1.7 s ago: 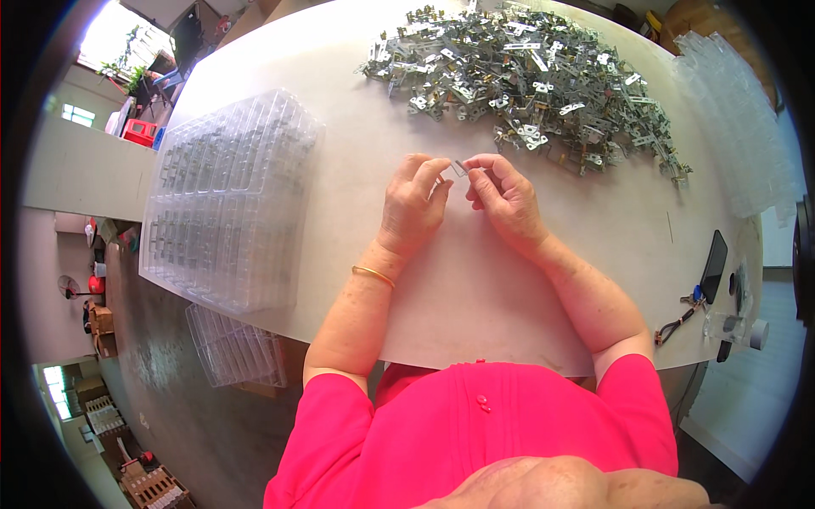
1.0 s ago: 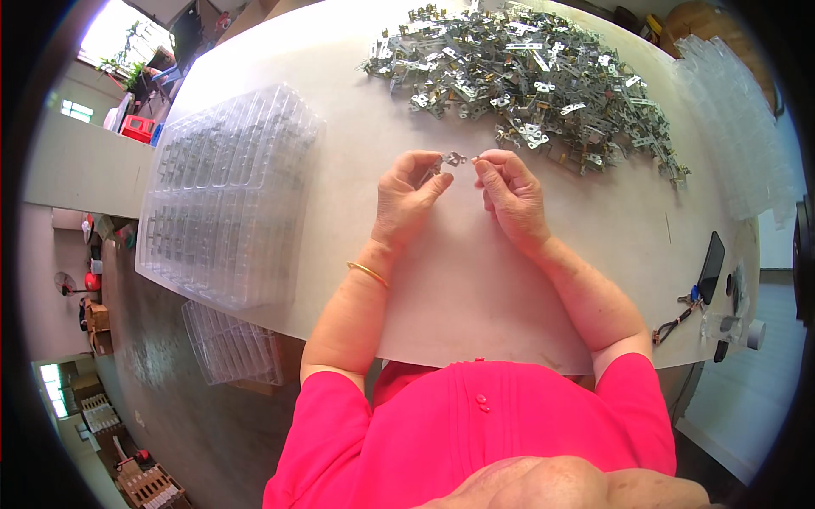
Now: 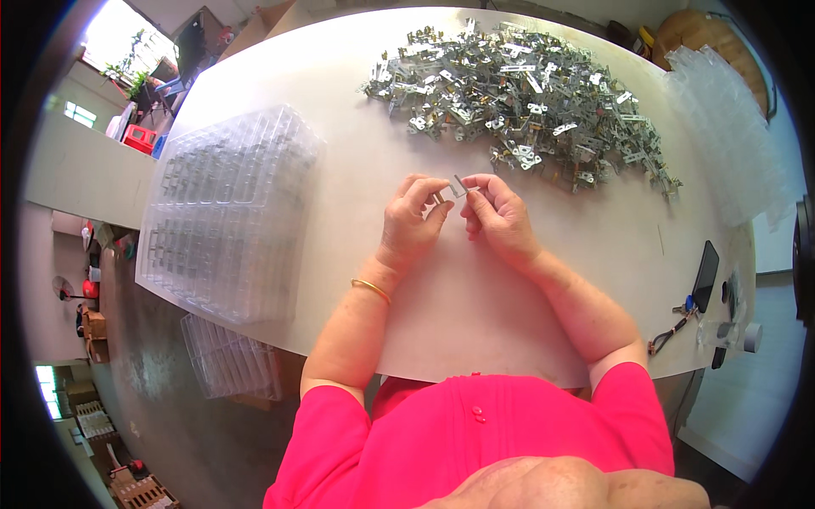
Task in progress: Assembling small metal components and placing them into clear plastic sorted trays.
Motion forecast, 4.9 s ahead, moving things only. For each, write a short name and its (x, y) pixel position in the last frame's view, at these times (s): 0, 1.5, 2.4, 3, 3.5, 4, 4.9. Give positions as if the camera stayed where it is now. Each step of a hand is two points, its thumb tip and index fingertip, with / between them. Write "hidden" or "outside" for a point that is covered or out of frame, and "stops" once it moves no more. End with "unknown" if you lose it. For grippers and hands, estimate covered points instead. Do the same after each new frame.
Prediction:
thin metal pin tool: (461, 183) (489, 171) (455, 189) (452, 190) (472, 179) (456, 186) (454, 191)
small metal bracket: (450, 192) (450, 181) (439, 189) (449, 197) (454, 197) (439, 188) (457, 211)
left hand: (447, 202)/(445, 184) (420, 185)/(434, 166) (436, 189)/(441, 200) (444, 200)/(438, 205) (448, 201)/(445, 208) (432, 187)/(436, 202) (458, 215)/(446, 217)
right hand: (472, 193)/(462, 188) (494, 177)/(487, 176) (465, 198)/(458, 197) (464, 205)/(459, 189) (472, 193)/(473, 188) (464, 198)/(462, 194) (464, 201)/(457, 193)

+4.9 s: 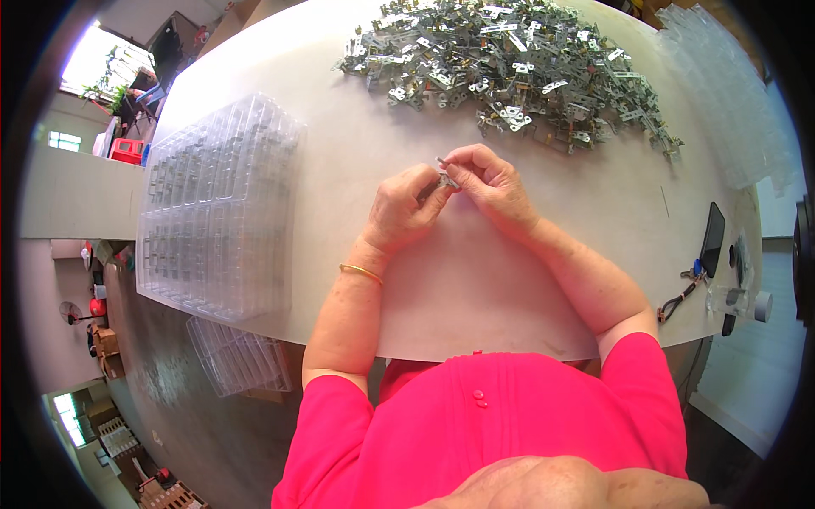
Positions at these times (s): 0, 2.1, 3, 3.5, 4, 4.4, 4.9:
thin metal pin tool: (441, 160) (456, 137) (471, 133) (462, 139) (458, 142) (458, 144) (423, 177)
small metal bracket: (446, 181) (446, 163) (336, 135) (175, 236) (193, 228) hidden hidden
left hand: (447, 185)/(435, 188) (442, 177)/(438, 173) (333, 157)/(325, 152) (175, 248)/(175, 250) (191, 239)/(189, 241) (196, 240)/(193, 245) (287, 174)/(281, 177)
right hand: (452, 170)/(445, 162) (468, 146)/(459, 145) (478, 145)/(470, 142) (469, 149)/(462, 145) (467, 152)/(459, 148) (466, 154)/(459, 151) (435, 184)/(435, 179)

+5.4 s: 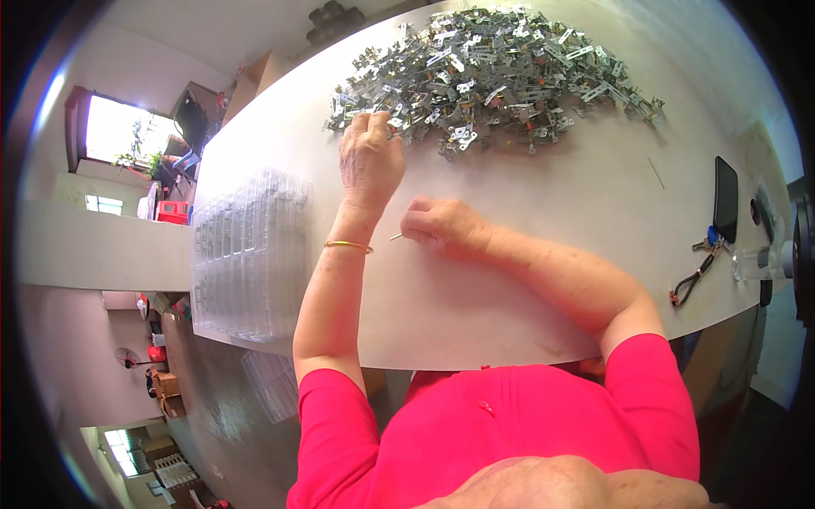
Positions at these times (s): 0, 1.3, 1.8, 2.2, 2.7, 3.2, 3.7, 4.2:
thin metal pin tool: (396, 237) (396, 259) (396, 265) (397, 264) (399, 266) (407, 205) (413, 185) (412, 192)
small metal bracket: hidden (391, 174) (408, 171) (401, 160) (384, 204) (389, 210) (396, 189) (396, 199)
left hand: (399, 138)/(392, 121) (371, 183)/(377, 174) (392, 185)/(398, 169) (376, 170)/(379, 159) (361, 213)/(366, 208) (375, 217)/(366, 202) (392, 193)/(401, 200) (398, 202)/(402, 206)
right hand: (411, 234)/(411, 231) (414, 256)/(414, 253) (416, 261)/(413, 259) (415, 261)/(415, 257) (417, 262)/(417, 260) (413, 210)/(411, 210) (424, 191)/(421, 195) (422, 201)/(422, 197)

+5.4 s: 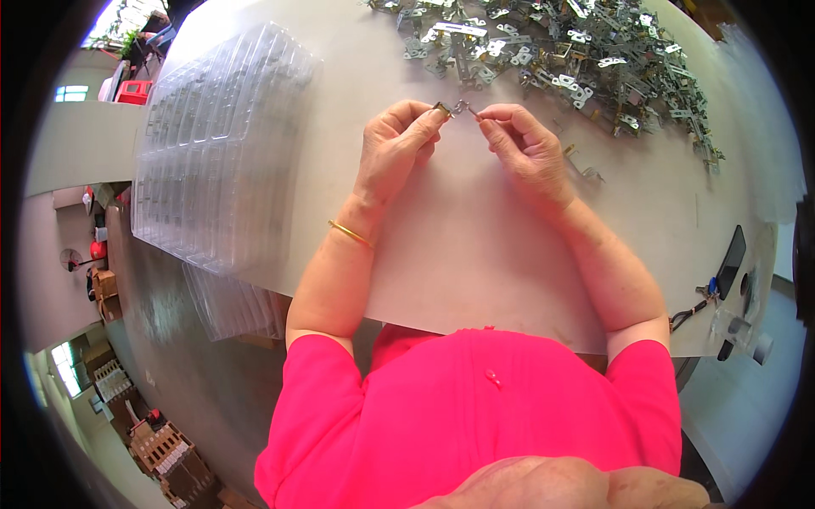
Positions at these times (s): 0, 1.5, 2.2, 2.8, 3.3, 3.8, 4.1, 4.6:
thin metal pin tool: (474, 112) (492, 125) (506, 110) (499, 109) (468, 119) (470, 127) (466, 125) (481, 117)
small metal bracket: (450, 109) (469, 126) (470, 120) (446, 127) (452, 121) (452, 118) (455, 130) (479, 151)
left hand: (439, 111)/(446, 120) (465, 130)/(462, 137) (441, 114)/(462, 110) (437, 113)/(447, 90) (445, 119)/(445, 111) (445, 121)/(441, 111) (453, 132)/(450, 120) (467, 150)/(466, 136)
right hand: (486, 124)/(484, 120) (508, 123)/(500, 123) (514, 116)/(504, 115) (504, 114)/(493, 113) (483, 132)/(473, 130) (479, 143)/(474, 121) (480, 143)/(474, 119) (487, 131)/(486, 125)

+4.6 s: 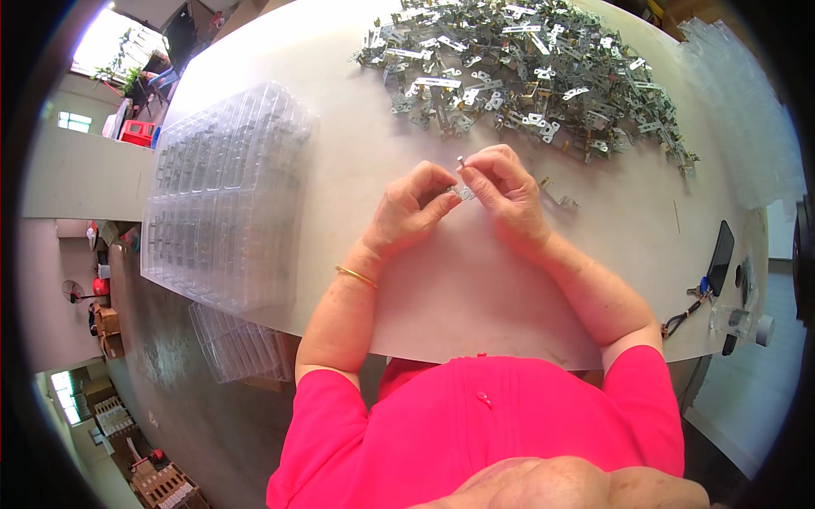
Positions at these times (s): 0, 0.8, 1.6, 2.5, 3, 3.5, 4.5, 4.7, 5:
thin metal pin tool: (461, 162) (452, 164) (464, 168) (475, 147) (455, 164) (452, 169) (484, 141) stops
small metal bracket: (462, 192) (434, 166) (467, 193) (459, 178) (440, 160) (447, 172) (466, 166) (466, 162) (463, 152)
left hand: (452, 192)/(450, 180) (427, 166)/(429, 161) (460, 197)/(447, 179) (448, 195)/(453, 161) (445, 184)/(441, 144) (442, 182)/(453, 150) (455, 186)/(466, 162) (457, 184)/(456, 166) (450, 176)/(444, 166)
right hand: (467, 174)/(466, 168) (462, 173)/(459, 178) (473, 172)/(464, 174) (481, 156)/(473, 154) (466, 178)/(464, 170) (465, 182)/(462, 174) (490, 152)/(481, 150) stops

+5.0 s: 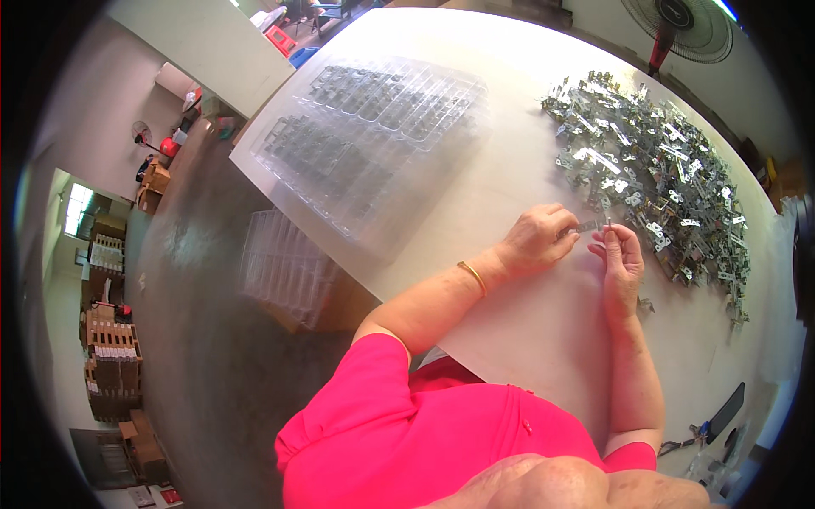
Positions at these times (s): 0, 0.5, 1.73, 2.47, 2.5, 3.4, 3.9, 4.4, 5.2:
thin metal pin tool: (609, 223) (601, 222) (588, 223) (535, 250) (532, 253) (523, 262) (598, 240) (605, 244) (596, 251)
small metal bracket: (591, 224) (492, 101) hidden hidden hidden hidden hidden hidden hidden
small metal bracket: (646, 305) (646, 305) (646, 305) (646, 305) (646, 305) (646, 252) (577, 219) (596, 235) (594, 253)
left hand: (573, 238)/(572, 227) (469, 125)/(468, 116) (368, 91)/(362, 91) (525, 191)/(525, 191) (550, 211)/(552, 211) (635, 248)/(637, 242) (569, 188)/(584, 195) (586, 230)/(590, 239) (588, 257)/(594, 251)
right hand: (610, 234)/(605, 227) (604, 233)/(600, 226) (592, 233)/(589, 229) (549, 262)/(549, 255) (547, 264)/(544, 256) (539, 273)/(540, 272) (600, 252)/(600, 247) (609, 260)/(603, 255) (599, 266)/(600, 255)

